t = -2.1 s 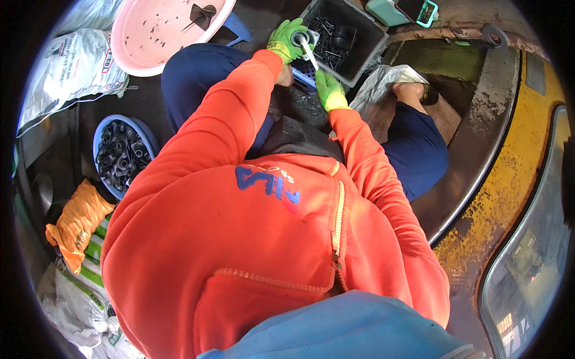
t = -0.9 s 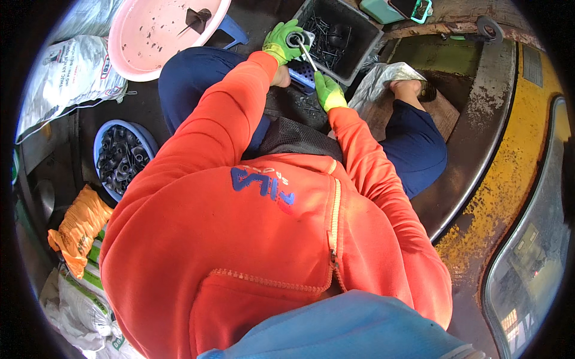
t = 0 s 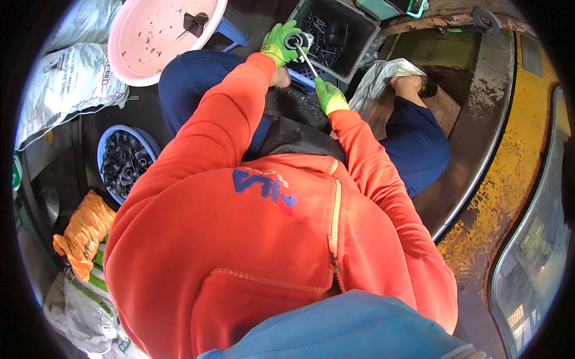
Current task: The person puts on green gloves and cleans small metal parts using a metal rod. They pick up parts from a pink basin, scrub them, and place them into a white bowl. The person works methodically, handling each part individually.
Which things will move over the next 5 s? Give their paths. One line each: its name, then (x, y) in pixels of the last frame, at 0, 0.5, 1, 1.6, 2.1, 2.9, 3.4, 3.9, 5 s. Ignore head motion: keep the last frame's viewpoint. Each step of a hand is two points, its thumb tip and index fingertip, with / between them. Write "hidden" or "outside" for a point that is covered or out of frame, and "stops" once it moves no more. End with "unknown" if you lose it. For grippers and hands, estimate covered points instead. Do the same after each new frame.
bent metal rod: (307, 61) (310, 60) (418, 78) (388, 67) (326, 50) (331, 44) (310, 42) (307, 54) (312, 58)
black rubber part with metal core: (335, 35) (335, 35) (335, 35) (338, 37) (293, 39) stops
left hand: (302, 51)/(298, 32) (301, 53)/(298, 32) outside (338, 40)/(328, 38) (281, 38)/(281, 43) (302, 44)/(296, 29) (304, 46)/(298, 31) stops
right hand: (318, 78)/(316, 88) (319, 75)/(319, 84) (402, 102)/(389, 100) (386, 96)/(374, 95) (332, 75)/(327, 77) (322, 69)/(322, 68) (317, 69)/(320, 70) (317, 72)/(322, 74) (319, 73)/(323, 75)

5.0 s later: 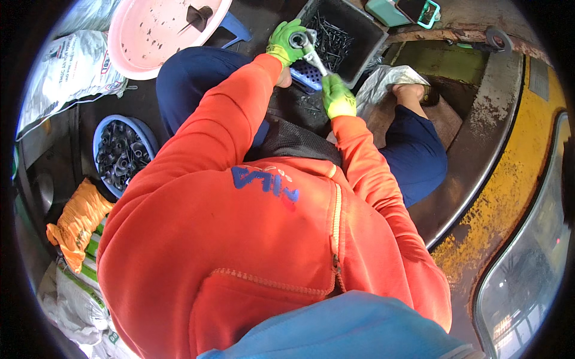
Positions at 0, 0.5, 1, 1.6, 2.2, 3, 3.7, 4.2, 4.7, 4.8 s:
bent metal rod: (317, 61) (326, 46) (313, 54) (334, 46) (486, 70) hidden hidden hidden hidden hidden
black rubber part with metal core: (299, 40) (300, 40) (299, 41) (291, 27) outside hidden hidden hidden hidden hidden
white plastic bowl: outside outside outside outside outside outside (340, 26) stops
yellow sliding machine door with window: (524, 260) (524, 260) (524, 260) (524, 260) (524, 260) (524, 260) (516, 263) (544, 254) hidden hidden
left hand: (309, 50)/(305, 32) (310, 49)/(306, 32) (308, 49)/(303, 32) (307, 30)/(295, 14) outside (282, 22)/(272, 7) (293, 49)/(300, 37) (324, 39)/(319, 32) (336, 41)/(332, 54) (358, 54)/(358, 54)
right hand: (323, 77)/(327, 79) (323, 79)/(324, 79) (319, 79)/(319, 82) (336, 76)/(332, 80) (462, 80)/(453, 76) (455, 58)/(454, 54) (461, 298)/(467, 288) (523, 276)/(528, 269) unknown

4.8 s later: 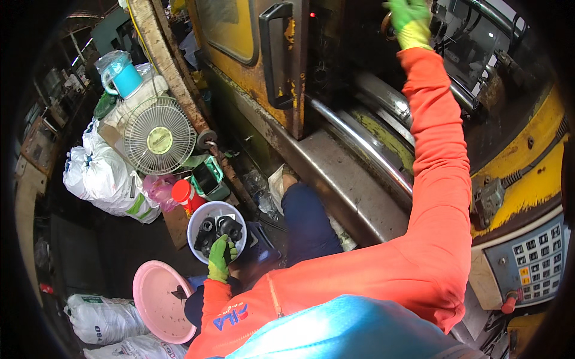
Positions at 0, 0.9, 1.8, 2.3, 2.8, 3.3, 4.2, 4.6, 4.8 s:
yellow sliding machine door with window: (238, 36) (238, 36) (234, 37) (239, 28) (232, 52) (333, 42) (357, 60) stops
black molded rubber piece with flat base: hidden (452, 30) (162, 306) (184, 312) (178, 309) stops
left hand: (221, 241)/(227, 236) (249, 233)/(251, 227) (170, 309)/(164, 306) (181, 313)/(177, 310) (255, 265)/(254, 263) (253, 269)/(254, 267) (243, 273)/(246, 272) stops
right hand: outside (455, 39)/(455, 43) (261, 70)/(278, 57) (273, 78)/(288, 65) (307, 146)/(332, 123) (394, 92)/(434, 79) (412, 113)/(443, 99) (409, 115)/(437, 97) (409, 115)/(436, 98)

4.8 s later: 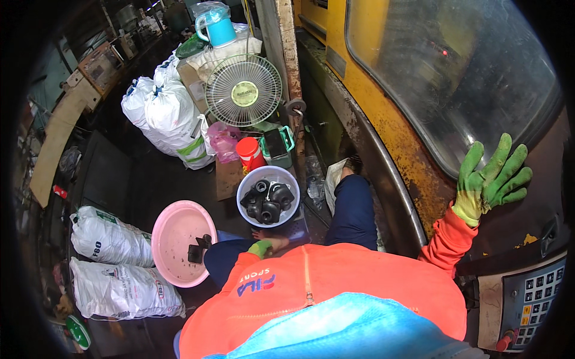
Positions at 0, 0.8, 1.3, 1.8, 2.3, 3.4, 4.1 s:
yellow sliding machine door with window: (451, 85) (451, 85) (451, 85) (451, 85) (451, 85) (451, 85) (385, 37)
left hand: (275, 244)/(278, 245) (277, 242)/(280, 244) (280, 239)/(282, 241) (278, 237)/(280, 239) (271, 239)/(274, 241) (292, 213)/(300, 213) (429, 74)/(424, 80)
right hand: (481, 143)/(503, 134) (481, 143)/(501, 135) (480, 143)/(502, 134) (483, 143)/(504, 135) (368, 139)/(369, 132) (530, 260)/(542, 248) (327, 189)/(329, 177)

